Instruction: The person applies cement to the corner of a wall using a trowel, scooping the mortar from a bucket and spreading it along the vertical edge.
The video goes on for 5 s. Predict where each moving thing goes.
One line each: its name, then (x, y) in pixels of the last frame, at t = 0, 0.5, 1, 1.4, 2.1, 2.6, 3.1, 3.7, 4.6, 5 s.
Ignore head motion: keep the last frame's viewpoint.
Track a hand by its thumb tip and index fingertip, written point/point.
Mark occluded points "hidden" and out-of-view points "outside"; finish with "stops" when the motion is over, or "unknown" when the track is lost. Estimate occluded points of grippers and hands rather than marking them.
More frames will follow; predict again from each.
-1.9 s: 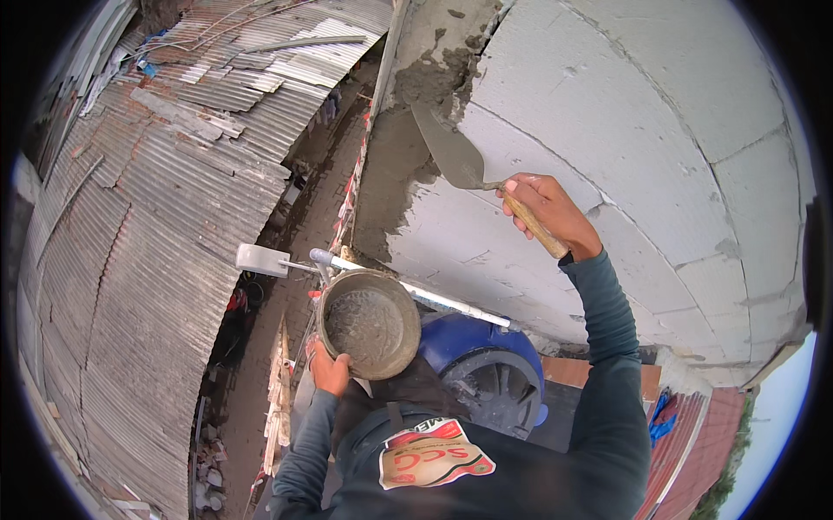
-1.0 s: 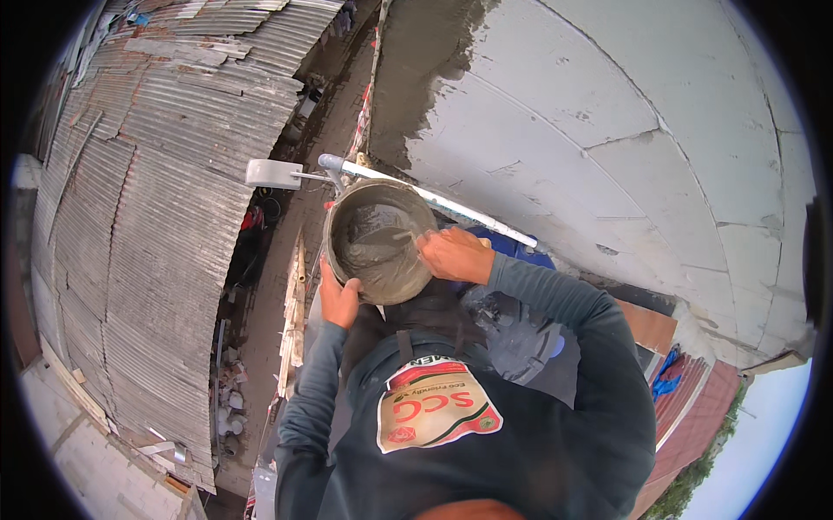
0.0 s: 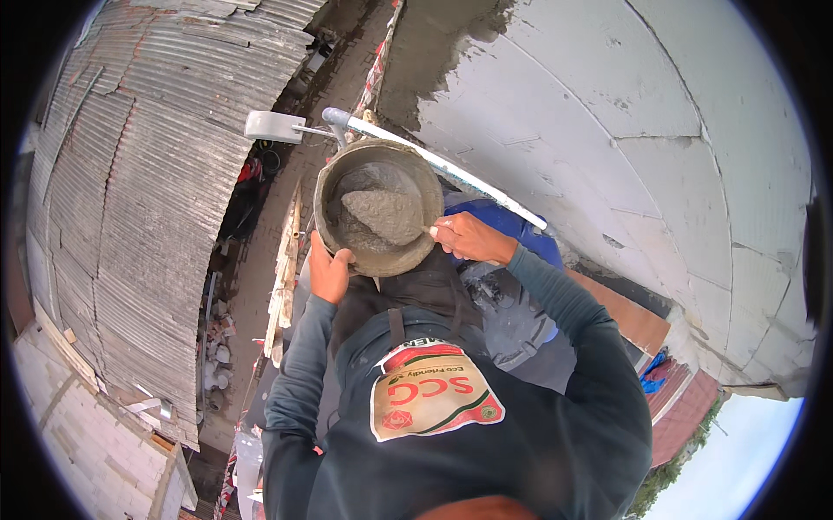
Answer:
round mortar bucket: (379, 208) (379, 203) (380, 203) (383, 214) (385, 179) (399, 174) (400, 161) (389, 170) (378, 161) (395, 148)
wooden-handled trowel: (394, 217) (397, 205) (406, 186) (406, 166) outside (529, 7) (424, 142) (400, 177) hidden (431, 95)
left hand: (343, 251)/(334, 231) (345, 246)/(336, 227) (345, 246)/(335, 226) (345, 241)/(337, 219) (351, 224)/(337, 214) (363, 218)/(354, 198) (362, 210)/(346, 190) (355, 222)/(338, 199) (342, 213)/(324, 196) (352, 198)/(339, 180)
right hand: (432, 229)/(446, 244) (439, 222)/(452, 231) (464, 204)/(477, 223) (492, 189)/(497, 214) (658, 16)/(648, 69) (589, 50)/(585, 84) (483, 179)/(492, 169) (447, 194)/(460, 212) unknown

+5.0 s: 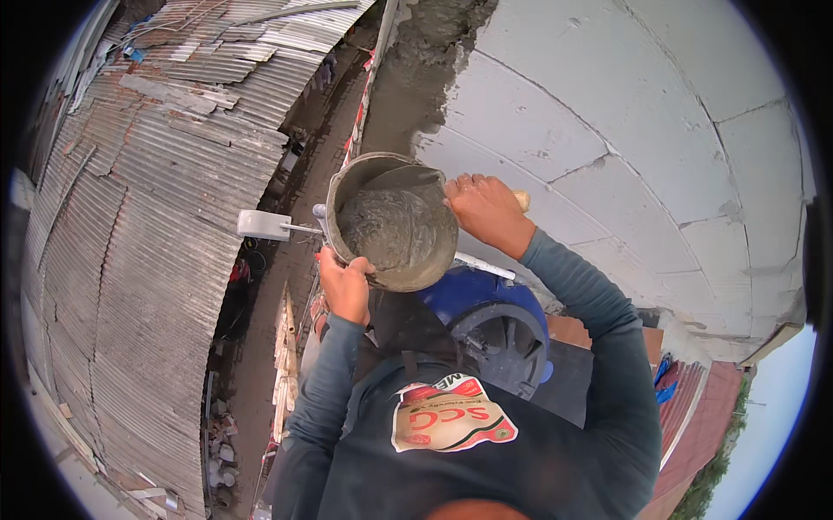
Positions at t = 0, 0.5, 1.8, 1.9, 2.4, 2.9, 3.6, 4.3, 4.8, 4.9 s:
round mortar bucket: (391, 222) (373, 250) (376, 225) (392, 215) (382, 219) (381, 242) (397, 272) (399, 278) stops
wooden-handled trowel: (411, 178) (385, 257) (505, 19) (457, 107) (473, 95) (526, 58) (467, 88) (407, 286) (409, 242) (408, 198)
left hand: (363, 264)/(350, 251) (351, 291)/(338, 280) (356, 258)/(343, 245) (369, 249)/(355, 237) (357, 255)/(342, 244) (354, 277)/(341, 267) (373, 306)/(361, 293) (383, 316)/(368, 303) stops
right hand: (443, 209)/(455, 201) (416, 256)/(427, 255) (591, 70)/(578, 89) (511, 177)/(513, 161) (516, 114)/(517, 132) (570, 117)/(562, 132) (531, 128)/(524, 143) (444, 290)/(451, 296) (464, 232)/(471, 253) (464, 183)/(469, 208)

